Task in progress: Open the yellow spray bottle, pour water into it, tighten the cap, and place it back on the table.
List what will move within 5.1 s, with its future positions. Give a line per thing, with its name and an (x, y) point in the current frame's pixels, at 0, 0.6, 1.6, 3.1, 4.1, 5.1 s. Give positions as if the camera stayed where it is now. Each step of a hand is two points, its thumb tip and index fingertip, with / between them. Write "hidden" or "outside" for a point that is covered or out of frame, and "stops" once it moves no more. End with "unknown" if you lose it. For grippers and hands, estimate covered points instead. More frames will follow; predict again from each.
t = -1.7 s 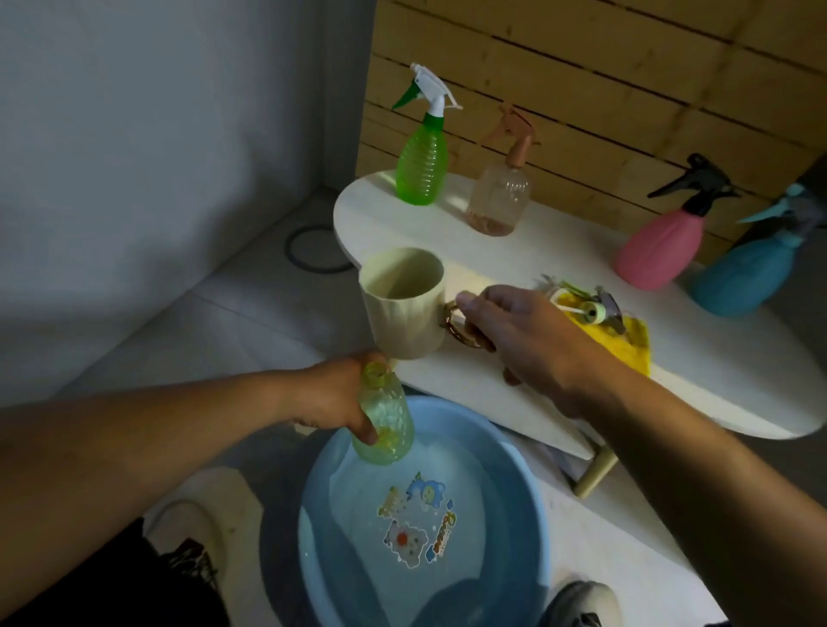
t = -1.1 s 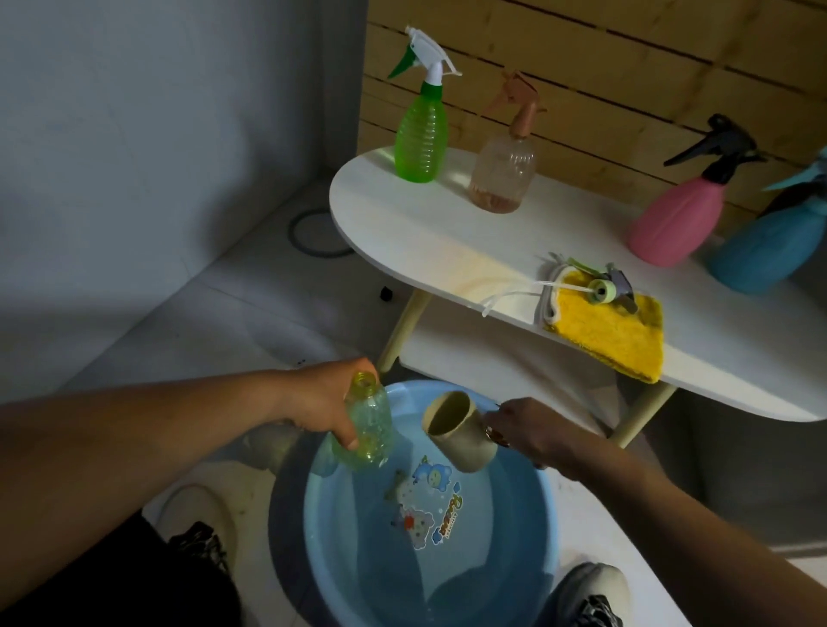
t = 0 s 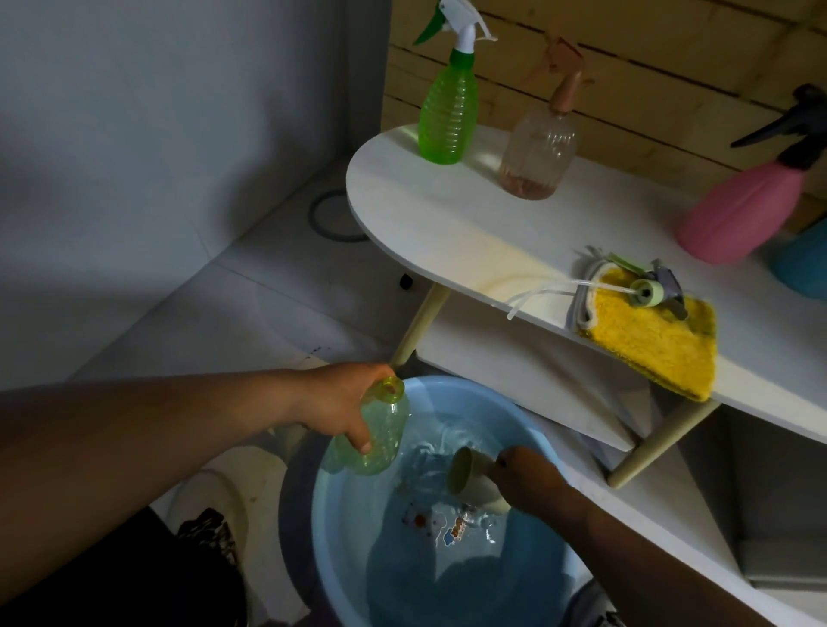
cream mug with gold ring handle: (478, 480) (495, 417) (484, 386) (488, 377) (489, 358) (483, 420)
translucent yellow-green spray bottle body: (373, 427) (390, 421) (405, 431) (410, 432) (418, 435) (391, 437)
left hand: (369, 449)/(396, 393) (383, 445)/(416, 385) (402, 456)/(434, 391) (404, 456)/(435, 379) (418, 461)/(443, 378) (385, 459)/(416, 399)
right hand: (484, 458)/(498, 480) (526, 396)/(549, 428) (516, 366)/(546, 391) (513, 377)/(546, 389) (517, 384)/(542, 389) (507, 405)/(538, 425)

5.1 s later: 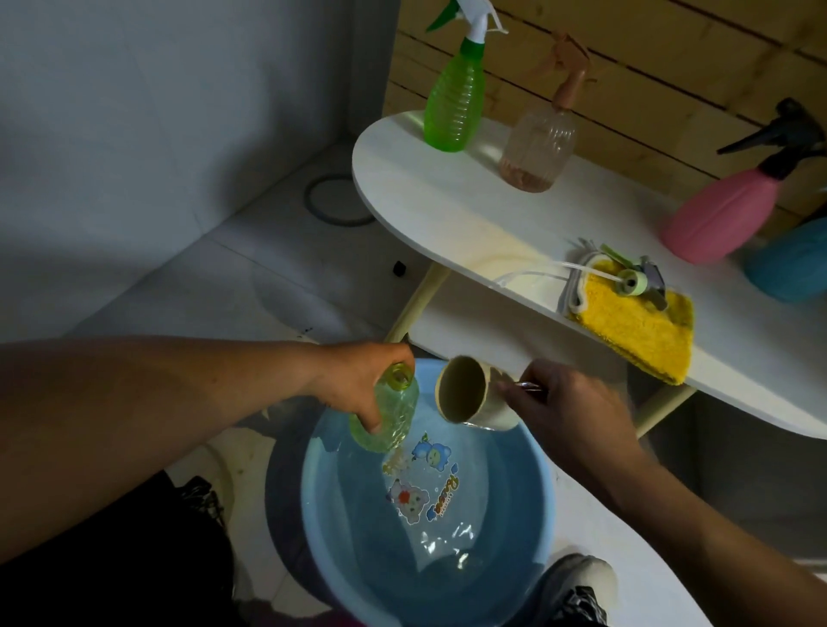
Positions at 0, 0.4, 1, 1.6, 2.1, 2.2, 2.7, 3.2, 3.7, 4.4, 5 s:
cream mug with gold ring handle: (476, 393) (463, 426) (447, 439) (489, 418) (488, 368) (485, 369) (486, 359) (491, 356) (496, 352) (499, 342) (494, 332)
translucent yellow-green spray bottle body: (385, 408) (396, 405) (381, 410) (387, 410) (403, 410) (405, 410) (410, 407) (414, 405) (415, 404) (416, 407) (418, 411)
left hand: (379, 429)/(410, 375) (390, 425)/(417, 371) (374, 431)/(402, 382) (383, 432)/(414, 378) (405, 433)/(428, 382) (409, 434)/(430, 381) (410, 430)/(432, 378) (415, 426)/(437, 367) (418, 431)/(445, 366) stops
right hand: (498, 379)/(526, 399) (483, 418)/(488, 433) (461, 441)/(464, 453) (506, 395)/(530, 420) (524, 347)/(550, 373) (522, 346)/(547, 373) (520, 339)/(547, 365) (520, 338)/(549, 360) (522, 337)/(544, 352) (520, 342)/(543, 351) (516, 354)/(539, 360)

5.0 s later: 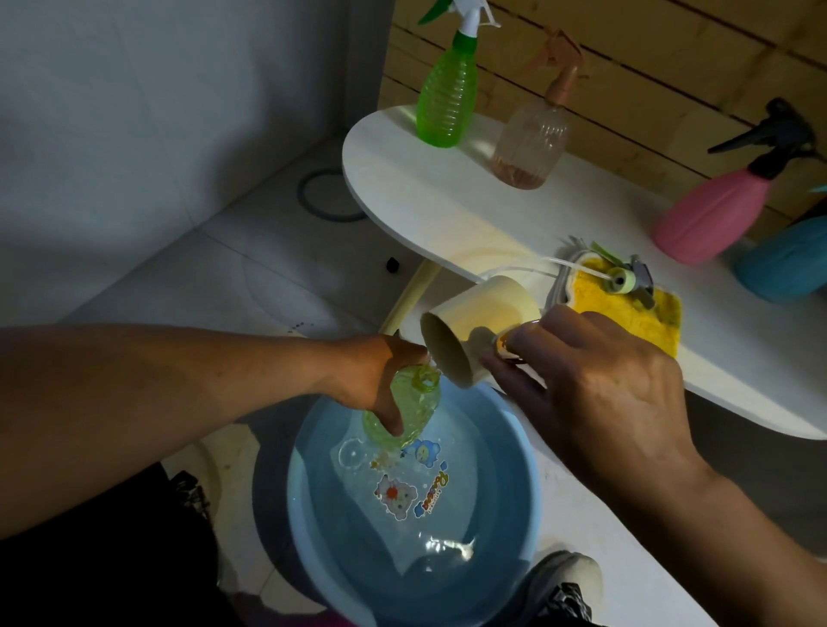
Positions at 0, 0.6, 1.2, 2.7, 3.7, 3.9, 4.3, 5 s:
cream mug with gold ring handle: (478, 328) (466, 353) (455, 421) (478, 378) (468, 356) (471, 354) (474, 350) (477, 344)
translucent yellow-green spray bottle body: (404, 407) (398, 405) (385, 398) (379, 405) (394, 404) stops
left hand: (408, 426)/(434, 365) (399, 424)/(429, 364) (388, 420)/(409, 362) (389, 428)/(407, 366) (401, 430)/(404, 383) (401, 430)/(399, 383) (401, 429)/(407, 381) (405, 434)/(410, 378)
right hand: (499, 351)/(523, 357) (491, 348)/(516, 362) (472, 414)/(475, 430) (518, 365)/(528, 385) (502, 341)/(516, 356) (503, 339)/(520, 353) stops

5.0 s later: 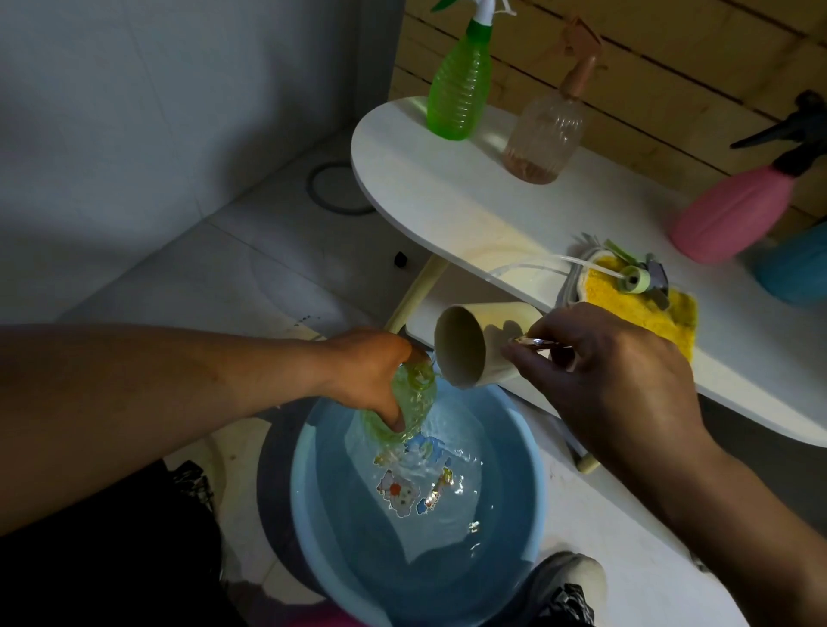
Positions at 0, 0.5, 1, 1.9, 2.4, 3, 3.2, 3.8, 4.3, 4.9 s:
cream mug with gold ring handle: (485, 343) (483, 337) (477, 331) (471, 390) (459, 446) (480, 402) (493, 372) (486, 345) (489, 343) (490, 339)
left hand: (409, 431)/(416, 375) (410, 430)/(422, 371) (414, 424)/(427, 360) (395, 424)/(418, 371) (421, 425)/(436, 375) (400, 414)/(423, 355) (410, 418)/(431, 358) (425, 423)/(431, 372) (425, 421)/(434, 363) (427, 422)/(434, 356)
right hand: (512, 341)/(526, 348) (505, 348)/(519, 349) (501, 354)/(516, 359) (492, 369)/(509, 392) (466, 441)/(473, 452) (505, 385)/(521, 405) (530, 356)/(543, 377) (527, 328)/(553, 354) (523, 328)/(545, 344) (520, 322)/(543, 342)

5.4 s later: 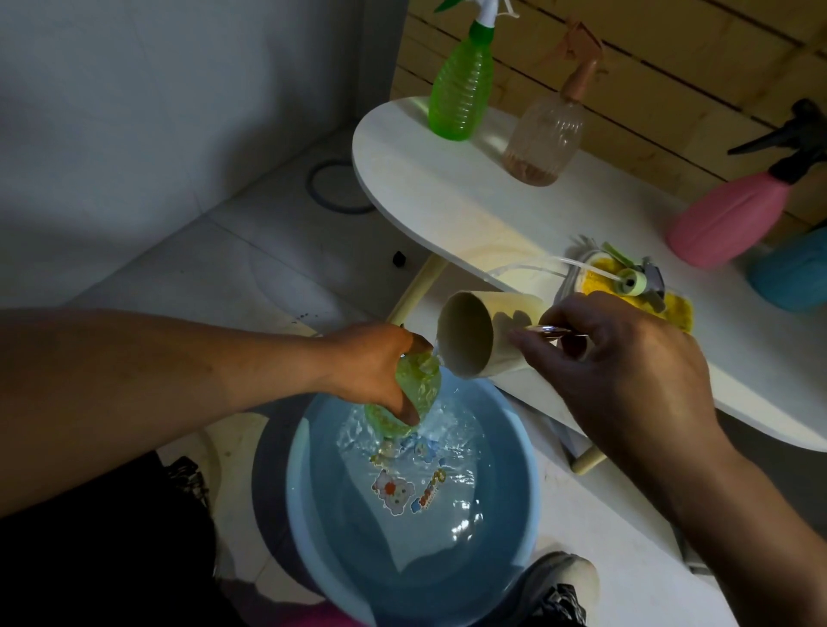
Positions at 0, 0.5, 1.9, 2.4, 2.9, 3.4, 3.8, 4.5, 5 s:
cream mug with gold ring handle: (488, 334) (492, 325) (476, 330) (465, 385) (461, 440) (442, 443) (469, 395) (461, 351) (464, 343)
translucent yellow-green spray bottle body: (406, 393) (407, 393) (403, 395) (380, 401) (386, 400) (374, 396) (373, 399) (391, 400) (392, 399)
left hand: (423, 418)/(432, 348) (423, 421)/(435, 364) (413, 420)/(429, 366) (388, 420)/(410, 366) (393, 415)/(417, 359) (382, 416)/(401, 367) (388, 420)/(403, 369) (404, 424)/(403, 384) (406, 424)/(405, 380)
right hand: (518, 325)/(536, 338) (516, 328)/(536, 335) (504, 334)/(526, 351) (483, 370)/(506, 387) (470, 444)/(472, 452) (457, 430)/(469, 453) (501, 376)/(516, 400) (499, 340)/(517, 360) (496, 333)/(514, 346)

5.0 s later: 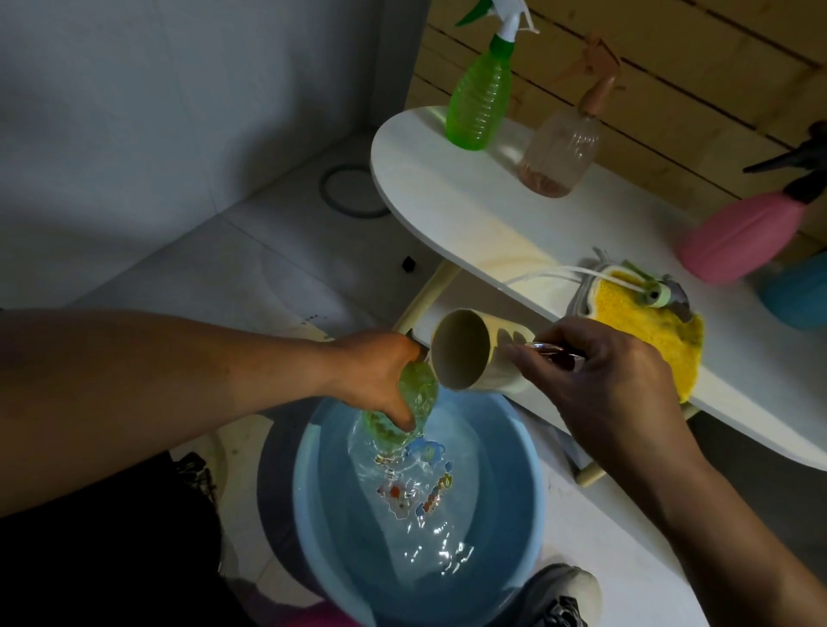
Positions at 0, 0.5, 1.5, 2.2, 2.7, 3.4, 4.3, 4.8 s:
cream mug with gold ring handle: (479, 350) (483, 350) (490, 342) (507, 330) (519, 310) (454, 143) (420, 156) (420, 156)
translucent yellow-green spray bottle body: (403, 403) (405, 402) (408, 404) (415, 402) (423, 402) (425, 376) (419, 361) (443, 334)
left hand: (417, 428)/(417, 385) (418, 426)/(419, 382) (422, 429)/(427, 384) (427, 427)/(436, 374) (438, 426)/(450, 377) (438, 398)/(460, 339) (435, 383)/(456, 322) (465, 355)/(477, 294)
right hand: (513, 341)/(528, 355) (515, 339)/(530, 353) (514, 346)/(528, 353) (532, 353)/(544, 365) (566, 318)/(574, 326) (509, 155)/(500, 175) (492, 135)/(498, 165) (630, 264)/(676, 307)

